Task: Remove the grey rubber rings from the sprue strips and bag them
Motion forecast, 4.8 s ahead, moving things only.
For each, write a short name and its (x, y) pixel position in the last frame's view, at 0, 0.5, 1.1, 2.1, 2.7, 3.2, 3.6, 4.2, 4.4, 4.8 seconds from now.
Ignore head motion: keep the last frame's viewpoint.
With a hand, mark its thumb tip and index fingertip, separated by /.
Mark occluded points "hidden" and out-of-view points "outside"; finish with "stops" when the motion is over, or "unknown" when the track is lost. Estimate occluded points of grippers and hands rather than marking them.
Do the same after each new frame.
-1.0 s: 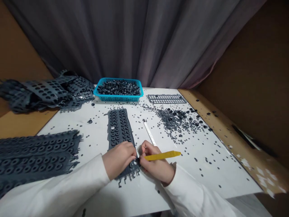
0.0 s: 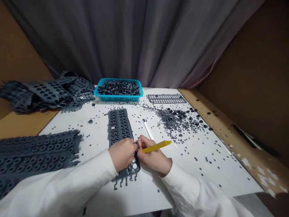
yellow craft knife: (155, 147) (157, 144) (154, 143) (155, 143) (155, 140) (152, 136) (152, 135) (153, 135) (155, 133) (151, 134)
handful of grey rubber rings: hidden (117, 138) hidden (120, 139) (116, 141) (117, 137) (117, 133) (118, 128) (118, 131) (120, 137)
left hand: (132, 154)/(134, 154) (127, 138)/(126, 140) (133, 148)/(133, 149) (129, 139)/(129, 141) (121, 130)/(120, 136) (129, 136)/(133, 137) (133, 147)/(134, 145) (129, 129)/(127, 130) (127, 130)/(124, 132) (127, 133)/(130, 130)
right hand: (140, 151)/(141, 149) (139, 150)/(143, 145) (139, 146)/(141, 144) (138, 147)/(142, 145) (139, 142)/(141, 140) (137, 142)/(139, 138) (137, 142)/(140, 138) (138, 142)/(140, 138) (139, 137)/(143, 134) (138, 138)/(139, 136)

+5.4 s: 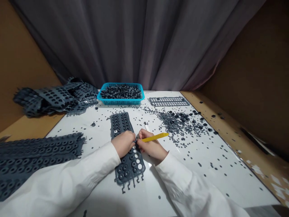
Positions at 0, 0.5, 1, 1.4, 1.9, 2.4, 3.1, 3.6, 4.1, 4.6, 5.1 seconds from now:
yellow craft knife: (154, 137) (153, 138) (159, 137) (160, 136) (159, 132) (160, 132) (152, 140) (149, 143) (150, 143) (151, 143) (148, 142)
grey rubber sprue strip: (125, 146) (125, 146) (127, 142) (127, 142) (127, 142) (125, 142) (122, 154) (122, 153) stops
handful of grey rubber rings: hidden hidden (114, 97) (126, 82) (128, 81) hidden hidden hidden hidden hidden hidden
left hand: (134, 143)/(134, 144) (134, 131)/(133, 132) (122, 99)/(121, 100) (131, 84)/(130, 81) (134, 82)/(133, 80) (127, 179)/(132, 180) (122, 162)/(124, 160) (130, 149)/(131, 147) stops
right hand: (139, 142)/(141, 139) (139, 142)/(141, 139) (140, 136)/(145, 137) (143, 134)/(146, 135) (143, 131)/(147, 130) (148, 130)/(146, 132) (141, 143)/(141, 144) (140, 143)/(142, 150) (140, 143)/(142, 150) (139, 143)/(141, 148) (135, 146)/(137, 148)

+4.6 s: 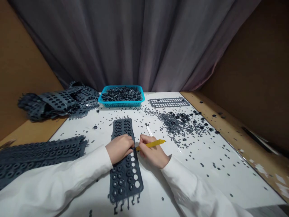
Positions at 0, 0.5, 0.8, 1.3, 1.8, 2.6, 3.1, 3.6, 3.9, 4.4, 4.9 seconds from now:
yellow craft knife: (152, 144) (150, 144) (150, 144) (154, 137) (149, 138) (152, 136) (149, 134) (149, 133) (149, 134) (156, 138) (153, 152)
handful of grey rubber rings: hidden hidden hidden hidden (125, 135) (118, 121) (122, 130) (125, 131) (127, 131) (119, 147) (119, 150)
left hand: (133, 149)/(132, 150) (133, 149)/(132, 150) (133, 146)/(133, 148) (127, 132)/(128, 134) (132, 140)/(132, 140) (127, 125)/(127, 124) (131, 132)/(129, 135) (131, 142)/(133, 143) (131, 133)/(133, 134) (130, 151)/(128, 146) (128, 157)/(128, 150)
right hand: (141, 144)/(143, 149) (137, 148)/(139, 150) (137, 148)/(139, 150) (138, 140)/(141, 143) (137, 143)/(139, 145) (138, 140)/(141, 143) (136, 137)/(139, 141) (136, 136)/(139, 141) (136, 137)/(138, 142) (138, 134)/(138, 131) (132, 154)/(130, 151)

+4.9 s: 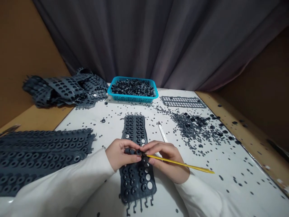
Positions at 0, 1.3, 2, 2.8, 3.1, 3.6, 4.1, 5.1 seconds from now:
yellow craft knife: (178, 163) (184, 174) (183, 168) (184, 169) (183, 172) (185, 178) (186, 164) (179, 147)
handful of grey rubber rings: (131, 151) (128, 160) (128, 160) (128, 160) (128, 160) (128, 160) (128, 160) (131, 100)
left hand: (142, 161)/(140, 151) (142, 166)/(137, 171) (141, 167)/(136, 170) (142, 168)/(137, 171) (141, 167)/(136, 172) (141, 166)/(136, 171) (141, 169)/(139, 166) (141, 106)/(139, 106)
right hand: (150, 160)/(148, 157) (150, 165)/(147, 166) (150, 167)/(149, 167) (150, 167)/(149, 167) (150, 168)/(148, 168) (150, 165)/(147, 167) (153, 161)/(153, 161) (158, 134)/(158, 138)

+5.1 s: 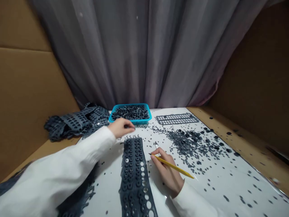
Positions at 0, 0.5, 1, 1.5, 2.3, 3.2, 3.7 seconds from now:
yellow craft knife: (172, 166) (176, 161) (165, 155) (160, 155) (162, 155) (169, 179) (170, 183)
grey rubber sprue strip: (135, 173) (135, 173) (136, 181) (135, 178) (134, 175) stops
left hand: (135, 130)/(134, 131) (132, 113)/(134, 109) (142, 153)/(143, 150) (141, 160)/(142, 158) (138, 150)/(137, 149) (136, 177)/(136, 166) (137, 179)/(136, 171)
right hand: (152, 154)/(153, 159) (158, 150)/(158, 155) (153, 157)/(152, 156) (149, 158)/(151, 160) (149, 157)/(150, 157) (144, 179)/(144, 178) (144, 181)/(144, 180)

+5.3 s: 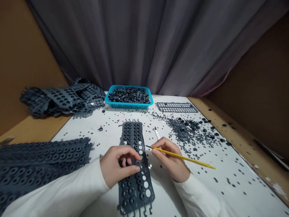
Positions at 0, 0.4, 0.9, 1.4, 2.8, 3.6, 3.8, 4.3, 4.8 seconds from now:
yellow craft knife: (181, 157) (179, 153) (181, 143) (179, 142) (159, 135) (158, 129) (158, 129) (159, 128) (158, 126)
left hand: (138, 166)/(139, 159) (137, 136)/(139, 136) (130, 90)/(130, 91) (129, 189)/(129, 194) (140, 129)/(140, 130) (139, 136)/(142, 135) (140, 135)/(142, 137) (139, 126)/(140, 124) (139, 130)/(143, 129)
right hand: (152, 148)/(153, 149) (155, 139)/(155, 140) (162, 132)/(162, 135) (160, 134)/(160, 136) (148, 139)/(149, 140) (147, 133)/(149, 135) (147, 133)/(149, 135) (148, 130)/(148, 131) (147, 130)/(149, 130)

